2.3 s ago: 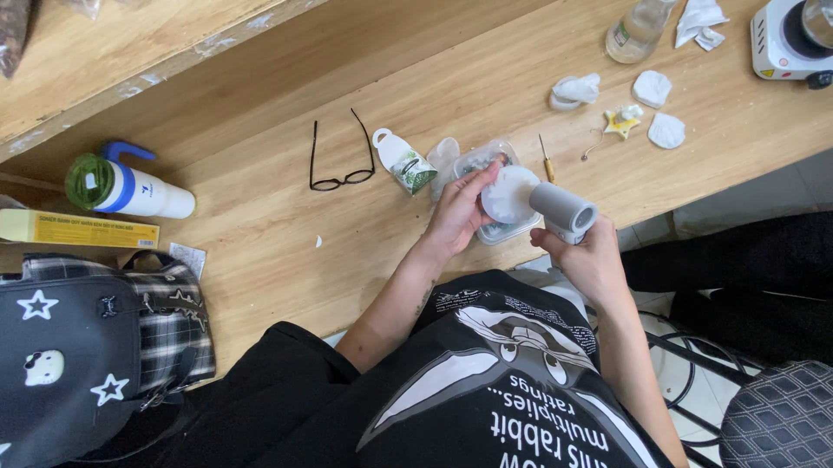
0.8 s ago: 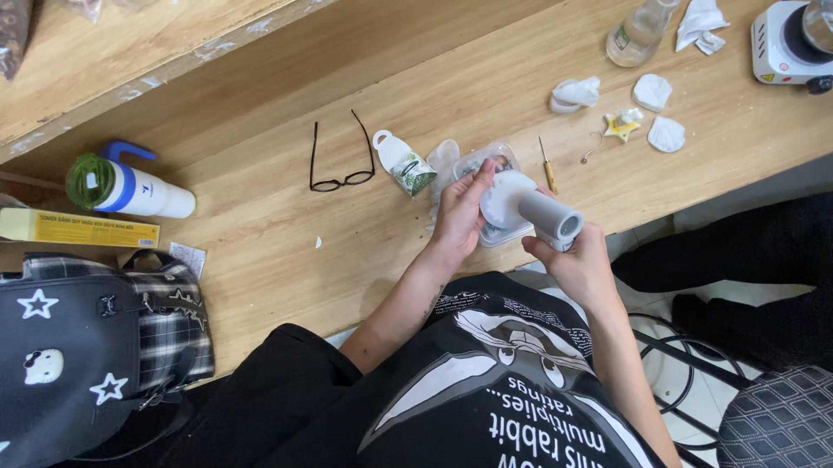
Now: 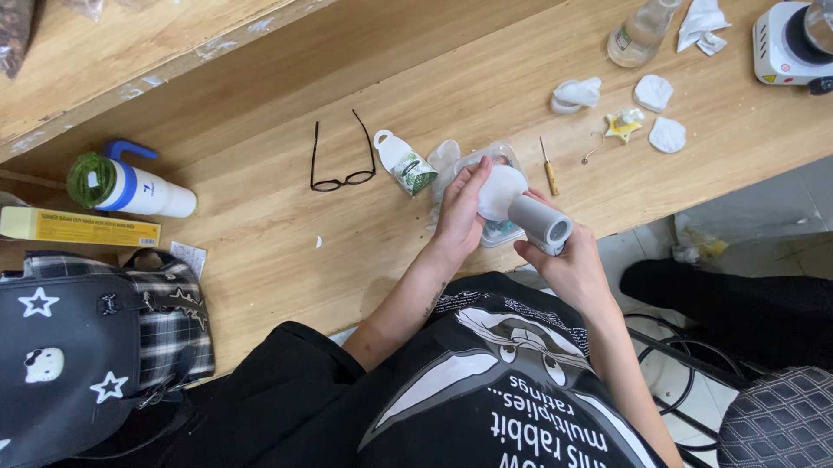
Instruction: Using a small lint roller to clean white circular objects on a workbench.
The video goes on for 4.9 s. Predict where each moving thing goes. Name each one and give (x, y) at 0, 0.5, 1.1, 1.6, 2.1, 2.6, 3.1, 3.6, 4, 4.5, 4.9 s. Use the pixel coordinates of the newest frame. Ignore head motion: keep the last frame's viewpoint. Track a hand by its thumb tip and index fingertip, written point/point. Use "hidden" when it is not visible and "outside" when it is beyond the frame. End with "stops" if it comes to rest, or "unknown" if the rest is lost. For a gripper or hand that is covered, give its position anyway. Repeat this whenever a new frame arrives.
grey handheld cylindrical device: (540, 222) (537, 223) (546, 220) (546, 220) (548, 222) (540, 229) (541, 225) (542, 219) (560, 212) (556, 217) (543, 224)
left hand: (487, 162)/(499, 164) (493, 165)/(504, 163) (502, 176)/(508, 174) (499, 170)/(507, 165) (502, 178)/(510, 178) (497, 172)/(496, 174) (495, 170)/(507, 164) (491, 162)/(500, 160) (493, 168)/(507, 163) (485, 157)/(509, 157) (498, 157)/(508, 161)
right hand: (517, 246)/(523, 196) (516, 248)/(523, 198) (521, 240)/(528, 194) (520, 242)/(528, 195) (524, 244)/(533, 195) (518, 249)/(532, 197) (520, 245)/(531, 191) (522, 241)/(531, 186) (530, 237)/(539, 180) (529, 243)/(536, 193) (523, 249)/(530, 192)

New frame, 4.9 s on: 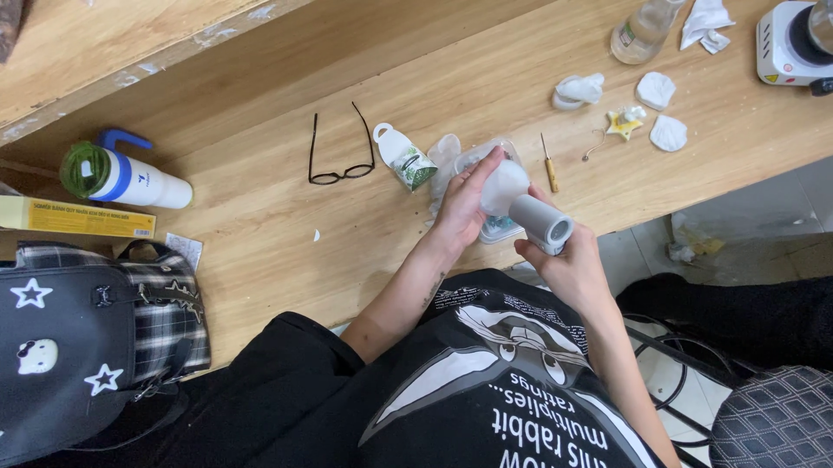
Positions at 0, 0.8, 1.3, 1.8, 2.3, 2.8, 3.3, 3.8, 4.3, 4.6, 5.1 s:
white round silicone mold: (504, 187) (526, 203) (519, 197) (520, 189) (517, 195) (517, 193) (525, 183) (519, 191) (518, 210) (518, 199) (521, 200)
grey handheld cylindrical device: (540, 222) (572, 212) (565, 217) (566, 213) (560, 218) (561, 216) (574, 213) (564, 216) (561, 217) (571, 215) (569, 215)
left hand: (496, 154)/(507, 158) (510, 168)/(526, 177) (506, 160)/(521, 168) (501, 154)/(524, 163) (512, 162)/(522, 166) (507, 155)/(519, 161) (499, 155)/(519, 154) (506, 158)/(518, 159) (520, 173)/(532, 185) (509, 167)/(521, 176) (506, 166)/(524, 175)
right hand: (519, 247)/(528, 190) (537, 238)/(550, 179) (538, 241)/(546, 190) (538, 240)/(549, 180) (537, 245)/(541, 192) (533, 241)/(541, 187) (543, 235)/(554, 185) (536, 240)/(548, 183) (533, 241)/(546, 182) (540, 235)/(554, 190) (543, 234)/(555, 184)

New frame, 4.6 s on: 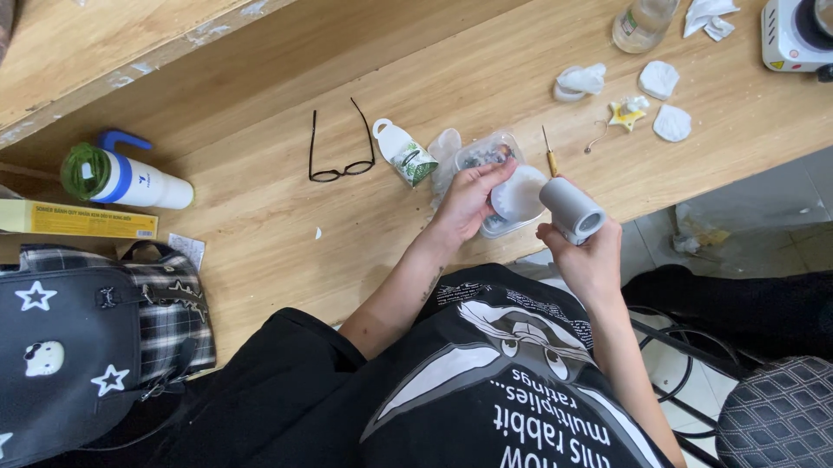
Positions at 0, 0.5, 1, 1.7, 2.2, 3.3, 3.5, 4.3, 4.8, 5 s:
white round silicone mold: (518, 194) (521, 195) (523, 193) (534, 196) (530, 210) (538, 194) (523, 179) (505, 183) stops
grey handheld cylindrical device: (571, 209) (569, 209) (557, 212) (603, 204) (605, 204) (616, 200) (590, 220) (567, 227) (560, 224) (557, 225)
left hand: (508, 162)/(521, 171) (506, 161)/(524, 169) (513, 163)/(527, 168) (513, 162)/(536, 170) (525, 170)/(546, 184) (517, 169)/(530, 181) (496, 164)/(506, 167) (508, 190)/(501, 164) (512, 216)/(509, 178) (513, 216)/(510, 177)
right hand: (541, 230)/(554, 184) (543, 230)/(554, 179) (539, 233)/(549, 178) (561, 207)/(575, 175) (559, 219)/(574, 178) (577, 207)/(592, 179) (564, 229)/(572, 202) (550, 242)/(555, 217) (544, 241)/(549, 218) (542, 242)/(546, 219)

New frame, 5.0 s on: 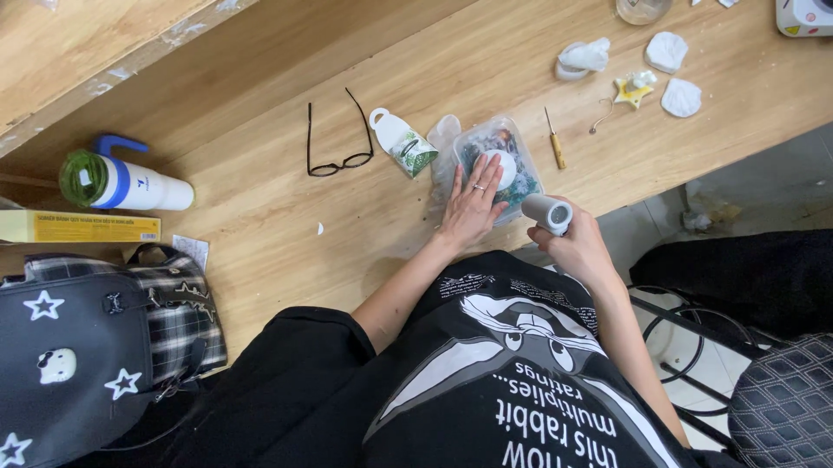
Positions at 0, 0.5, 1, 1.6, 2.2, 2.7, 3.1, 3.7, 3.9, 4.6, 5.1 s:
grey handheld cylindrical device: (547, 213) (545, 208) (540, 208) (538, 208) (548, 210) (534, 191) (530, 173) (538, 175) (546, 172) (545, 181) (542, 179)
left hand: (505, 205)/(499, 166) (497, 200)/(486, 161) (495, 201)/(482, 154) (489, 199)/(493, 150) (504, 213)/(489, 151) stops
right hand: (532, 232)/(536, 207) (529, 226)/(535, 195) (525, 224)/(532, 194) (524, 225)/(531, 196) (538, 227)/(546, 196) (528, 210)/(530, 179) (519, 207)/(514, 173) (528, 196)/(529, 177) (527, 199)/(527, 182) (529, 210)/(530, 191) (525, 207)/(526, 188)

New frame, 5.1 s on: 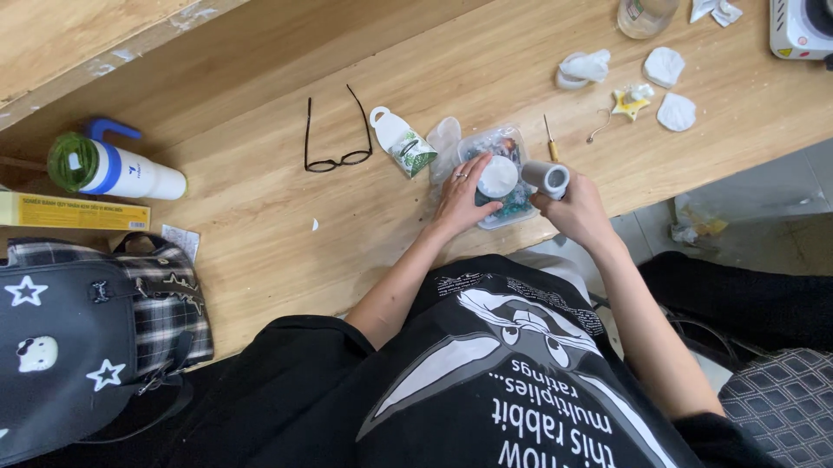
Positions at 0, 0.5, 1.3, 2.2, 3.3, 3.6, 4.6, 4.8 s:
white round silicone mold: (497, 177) (498, 176) (517, 172) (526, 181) (525, 211) (520, 202) (535, 149) (540, 146)
grey handheld cylindrical device: (545, 178) (549, 178) (569, 171) (600, 164) (596, 168) (592, 167) (581, 155) (590, 151)
left hand: (500, 207)/(489, 152) (500, 207)/(490, 151) (512, 198)/(507, 140) (498, 162)/(517, 151) (514, 173)/(541, 162) (508, 159)/(525, 180) (505, 134)/(533, 133) (512, 129)/(539, 130)
right hand: (528, 205)/(529, 186) (532, 202)/(535, 185) (541, 188)/(544, 180) (560, 184)/(569, 145) (556, 196)/(558, 151) (553, 192)/(558, 147) (545, 168)/(574, 123) (553, 166)/(581, 123)

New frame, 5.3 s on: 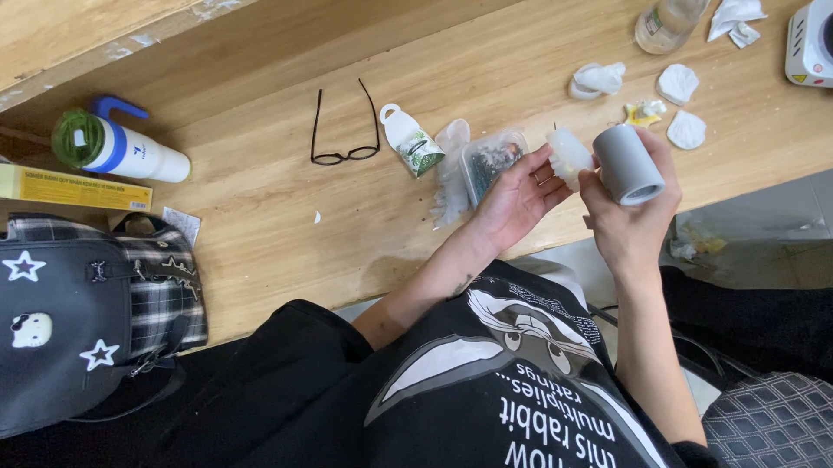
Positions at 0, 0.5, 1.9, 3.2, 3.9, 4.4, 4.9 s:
white round silicone mold: (569, 157) (574, 156) (549, 189) (546, 193) (548, 197) stops
left hand: (540, 149)/(564, 145) (546, 153)/(563, 152) (563, 184)/(565, 176) (562, 187)/(548, 143) (556, 183)/(555, 154) (562, 193)/(567, 172) (555, 198)/(564, 185)
right hand: (584, 173)/(619, 136) (590, 168)/(624, 134) (583, 181)/(590, 169) (576, 185)/(596, 154) (580, 182)/(599, 155) (574, 188)/(592, 160) (575, 188)/(594, 164)

